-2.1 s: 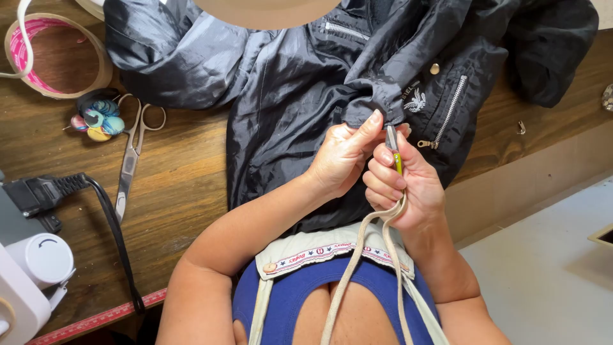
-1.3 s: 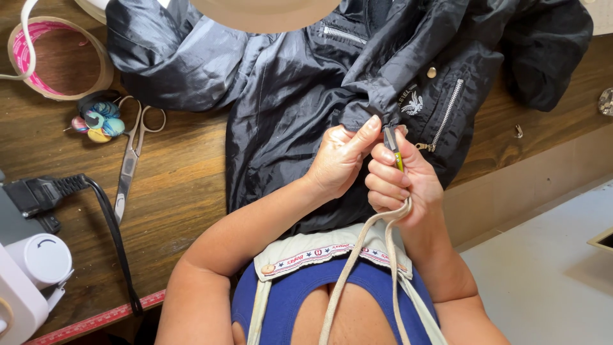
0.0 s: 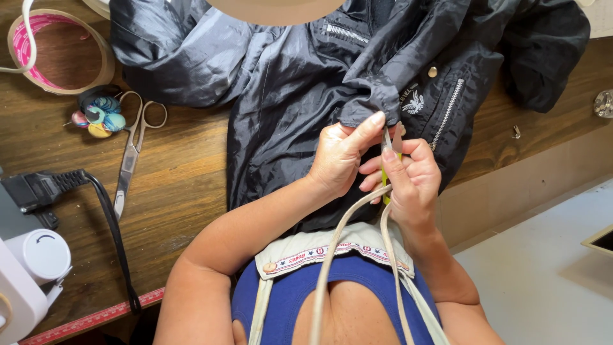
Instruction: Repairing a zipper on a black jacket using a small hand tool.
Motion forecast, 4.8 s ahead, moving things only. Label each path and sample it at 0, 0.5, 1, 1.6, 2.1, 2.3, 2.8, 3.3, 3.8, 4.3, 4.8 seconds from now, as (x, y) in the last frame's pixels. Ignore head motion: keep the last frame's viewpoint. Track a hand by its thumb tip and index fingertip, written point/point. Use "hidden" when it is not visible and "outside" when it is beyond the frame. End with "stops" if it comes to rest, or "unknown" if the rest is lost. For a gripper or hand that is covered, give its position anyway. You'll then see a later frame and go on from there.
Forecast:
yellow-handled thread snips: (391, 158) (393, 153) (397, 158) (398, 160) (403, 157) (403, 157) (395, 155) (400, 157) (421, 160) (421, 133) (410, 144)
left hand: (387, 117)/(391, 122) (380, 120)/(382, 127) (384, 126)/(386, 128) (385, 121)/(389, 120) (380, 121)/(387, 121) (381, 124)/(387, 124) (383, 118)/(388, 120) (380, 127)/(384, 128) (378, 125)/(387, 125) (390, 129)/(391, 171) (380, 133)/(383, 125)
right hand: (391, 149)/(392, 150) (390, 143)/(388, 147) (397, 142)/(398, 145) (397, 150)/(399, 151) (402, 147)/(402, 150) (403, 145)/(403, 147) (394, 143)/(394, 147) (403, 143)/(401, 146) (399, 153)/(405, 148) (400, 127)/(405, 124) (386, 142)/(391, 143)

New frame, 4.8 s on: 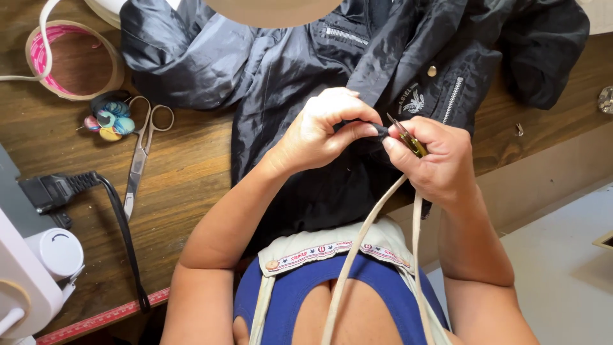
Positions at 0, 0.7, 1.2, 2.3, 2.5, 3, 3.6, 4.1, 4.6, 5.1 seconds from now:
black satin jacket: (347, 84) (345, 79) (344, 83) (345, 82) (344, 82) (345, 84) (343, 82) (344, 80) (349, 87) (368, 95)
yellow-handled thread snips: (410, 140) (418, 134) (410, 138) (414, 138) (415, 134) (426, 123) (428, 123) (428, 122) (457, 111) (398, 214)
left hand: (380, 130)/(382, 121) (382, 122)/(379, 116) (374, 123)/(377, 123) (381, 121)/(381, 121) (381, 121)/(381, 123) (376, 121)/(378, 118) (380, 120)/(382, 122) (382, 114)/(384, 110) (396, 140)/(395, 142) (396, 100)/(390, 107)
right hand: (386, 139)/(391, 140) (396, 127)/(404, 132) (384, 129)/(385, 135) (385, 134)/(394, 129) (392, 127)/(396, 126) (389, 126)/(396, 117) (393, 115)/(402, 118) (403, 127)/(406, 102) (425, 110)/(442, 94) (397, 229)/(393, 214)

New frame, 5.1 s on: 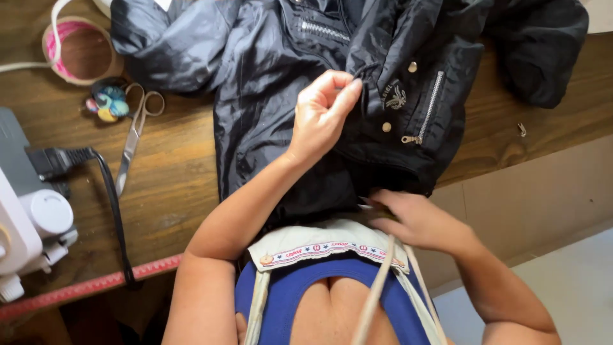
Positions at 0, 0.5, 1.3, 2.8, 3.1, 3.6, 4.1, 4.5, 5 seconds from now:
black satin jacket: (330, 81) (344, 113) (356, 134) (364, 116) (358, 107) (374, 107) (379, 98) (375, 97) (364, 98)
yellow-handled thread snips: (381, 210) (474, 250) (474, 250) (474, 250) (474, 250) (474, 250) (474, 250) (474, 250) hidden
left hand: (357, 86)/(353, 94) (330, 67)/(318, 96) (396, 162)/(382, 139) (369, 77)/(359, 102) (332, 147)/(334, 126) (414, 242)/(380, 161) (372, 205)/(375, 200) (365, 190)/(359, 181) (339, 187)/(355, 160)
right hand: (373, 221)/(371, 207) (391, 131)/(407, 111) (408, 163)/(397, 134) (381, 183)/(373, 150) (372, 191)/(360, 171) (386, 196)/(376, 186) (450, 234)/(453, 239) (484, 294)/(492, 284) (369, 215)/(368, 188)

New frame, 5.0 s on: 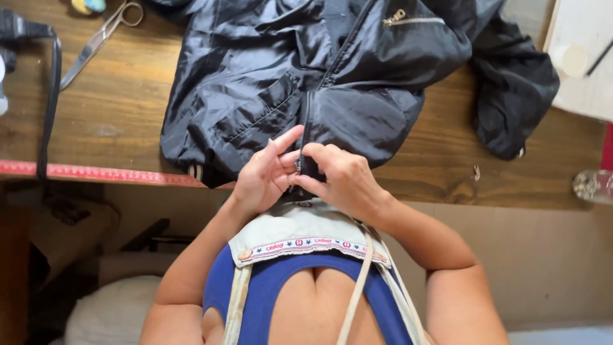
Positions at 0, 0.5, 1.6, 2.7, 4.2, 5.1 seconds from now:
black satin jacket: (321, 62) (330, 63) (303, 47) (353, 85) (298, 69) (293, 69)
silver zipper slider: (476, 172) (476, 172) (476, 172) (476, 172) (357, 20) (354, 21)
left hand: (273, 142)/(302, 128) (311, 174)/(316, 174) (337, 137)/(314, 139) (372, 42)/(365, 42) (354, 48)/(357, 45) (355, 49)/(355, 47)
right hand: (295, 180)/(300, 151) (306, 164)/(296, 165) (346, 77)/(335, 77) (478, 65)/(484, 95) (367, 22)/(367, 23) (363, 21)/(366, 26)

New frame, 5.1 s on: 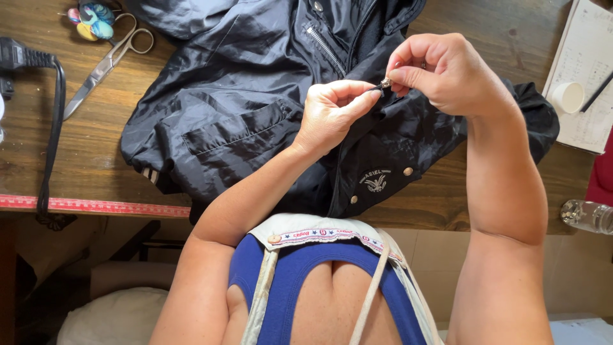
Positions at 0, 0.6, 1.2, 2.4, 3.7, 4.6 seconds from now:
silver zipper slider: (385, 83) (385, 82) (382, 81) (397, 91) (404, 111) (388, 119)
left hand: (377, 96)/(376, 93) (377, 96)/(378, 93) (376, 93)/(375, 92) (386, 99)/(386, 95) (397, 112)/(398, 112) (388, 128)/(389, 115)
right hand: (389, 73)/(391, 79) (388, 74)/(392, 79) (385, 72)/(389, 77) (401, 78)/(400, 84) (406, 113)/(418, 120) (392, 113)/(406, 118)

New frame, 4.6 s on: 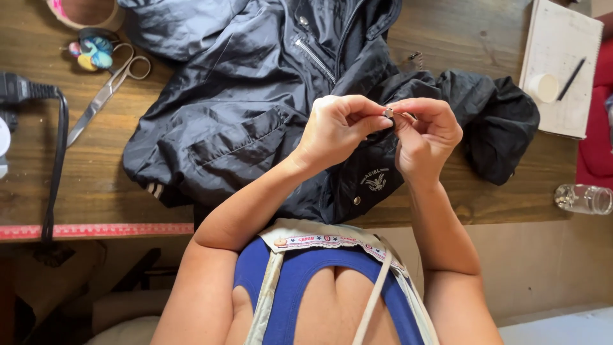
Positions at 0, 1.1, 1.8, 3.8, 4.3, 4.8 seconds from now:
black satin jacket: (306, 110) (312, 113) (316, 118) (332, 134) (352, 139) (353, 155)
silver zipper slider: (388, 113) (397, 116) (432, 82) (423, 167) (362, 242) (428, 230)
left hand: (389, 120)/(388, 109) (391, 122)/(395, 127) (416, 19)/(421, 18) (447, 110)/(417, 128) unknown
right hand: (391, 107)/(404, 111) (395, 117)/(399, 111) (437, 84)/(436, 88) (433, 170)/(423, 177) (371, 256)/(361, 249) (436, 235)/(434, 238)

